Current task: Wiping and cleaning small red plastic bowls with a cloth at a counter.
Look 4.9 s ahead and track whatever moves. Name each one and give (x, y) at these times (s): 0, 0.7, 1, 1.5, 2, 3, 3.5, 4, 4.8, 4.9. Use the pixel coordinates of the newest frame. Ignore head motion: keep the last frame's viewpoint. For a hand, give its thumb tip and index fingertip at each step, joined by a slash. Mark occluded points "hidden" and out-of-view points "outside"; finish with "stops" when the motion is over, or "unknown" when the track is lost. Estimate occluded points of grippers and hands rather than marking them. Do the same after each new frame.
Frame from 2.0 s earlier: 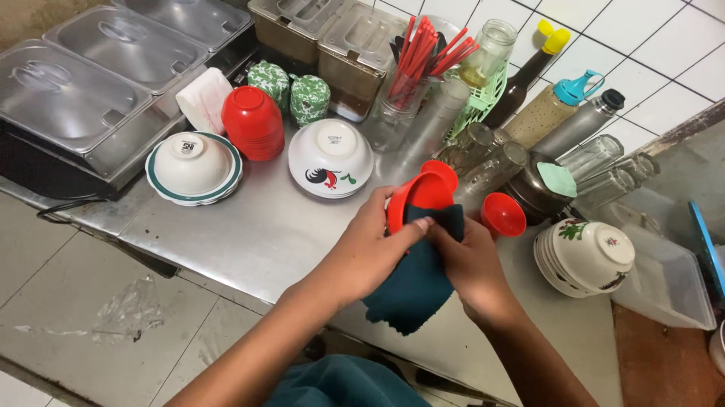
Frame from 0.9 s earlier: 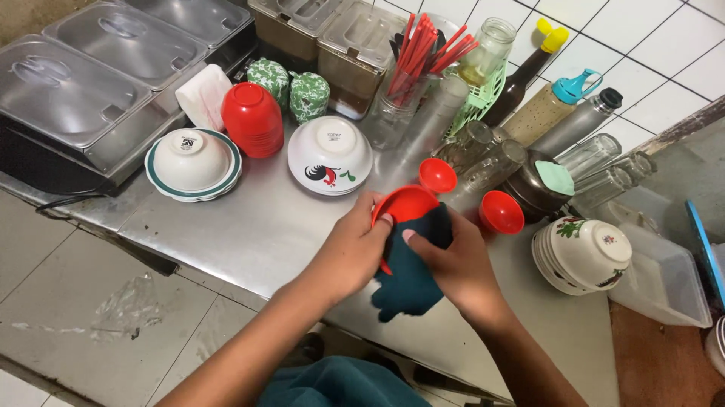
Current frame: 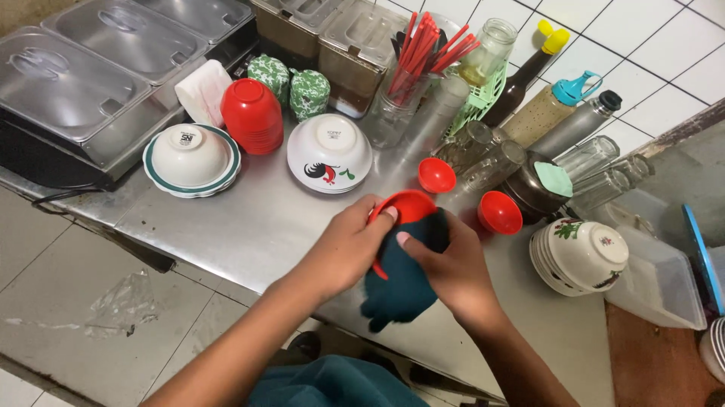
red plastic bowl: (403, 228) (405, 230) (403, 231) (400, 240) (395, 246) (395, 225) (378, 191) (387, 173) (383, 200) (382, 189)
dark teal cloth: (406, 271) (406, 277) (407, 274) (410, 273) (401, 274) (415, 263) (395, 233) (440, 166) (407, 207) (403, 192)
left hand: (394, 212)/(394, 219) (411, 229)/(403, 222) (402, 221)/(405, 213) (408, 249)/(400, 231) (394, 261)/(394, 234) (398, 231)/(416, 211) (365, 192)/(381, 182) (368, 135)/(393, 146) (379, 162)/(393, 156) (381, 157)/(396, 152)
right hand: (408, 236)/(408, 217) (417, 232)/(409, 222) (405, 237)/(404, 224) (401, 231)/(416, 227) (390, 236)/(410, 221) (437, 225)/(431, 176) (419, 221)/(416, 235) (459, 165)/(440, 165) (401, 188)/(375, 192) (382, 201)/(376, 186)

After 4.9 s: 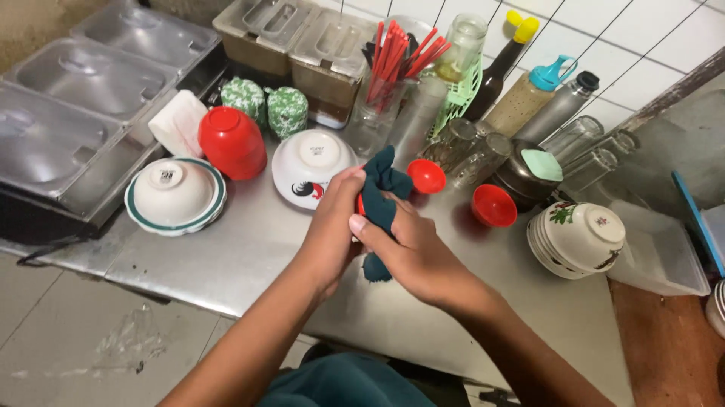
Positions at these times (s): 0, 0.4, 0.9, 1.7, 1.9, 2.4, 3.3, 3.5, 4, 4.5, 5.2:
red plastic bowl: (360, 208) (364, 201) (353, 191) (366, 204) (373, 203) (380, 207) (378, 216) (381, 213) (385, 218) (387, 218) (394, 215)
dark teal cloth: (381, 209) (369, 251) (363, 237) (384, 247) (384, 252) (396, 249) (394, 260) (396, 253) (404, 258) (401, 260) (407, 260)
left hand: (354, 176)/(371, 167) (345, 170)/(364, 162) (345, 169)/(355, 154) (361, 184)/(364, 164) (379, 191)/(372, 167) (389, 196)/(378, 167) (381, 207)/(378, 183) (368, 196)/(379, 181) (385, 202)/(387, 186) (395, 204)/(388, 185) (402, 205)/(391, 178)
right hand: (360, 223)/(353, 205) (366, 209)/(346, 224) (352, 217)/(349, 224) (415, 181)/(371, 190) (397, 198)/(372, 195) (415, 201)/(387, 205) (412, 211)/(372, 225) (442, 195)/(408, 193) (450, 201)/(411, 200) (444, 205)/(408, 202) (426, 211)/(401, 202)

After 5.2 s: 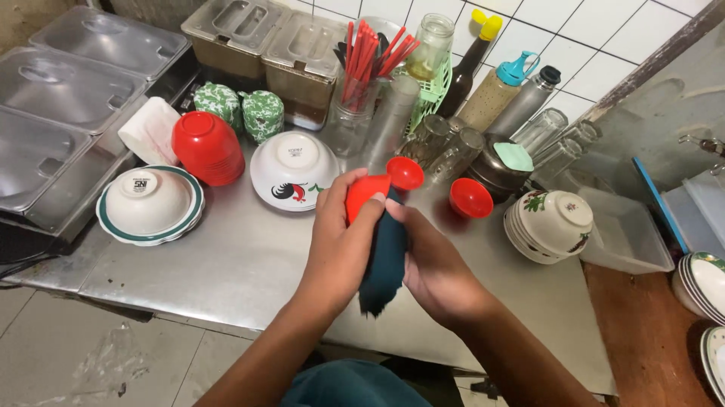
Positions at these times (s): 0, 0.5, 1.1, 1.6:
dark teal cloth: (385, 253) (386, 258) (384, 268) (377, 267)
left hand: (376, 198)/(364, 172) (375, 199)/(362, 178) (369, 191)/(369, 175) (344, 182)/(361, 175)

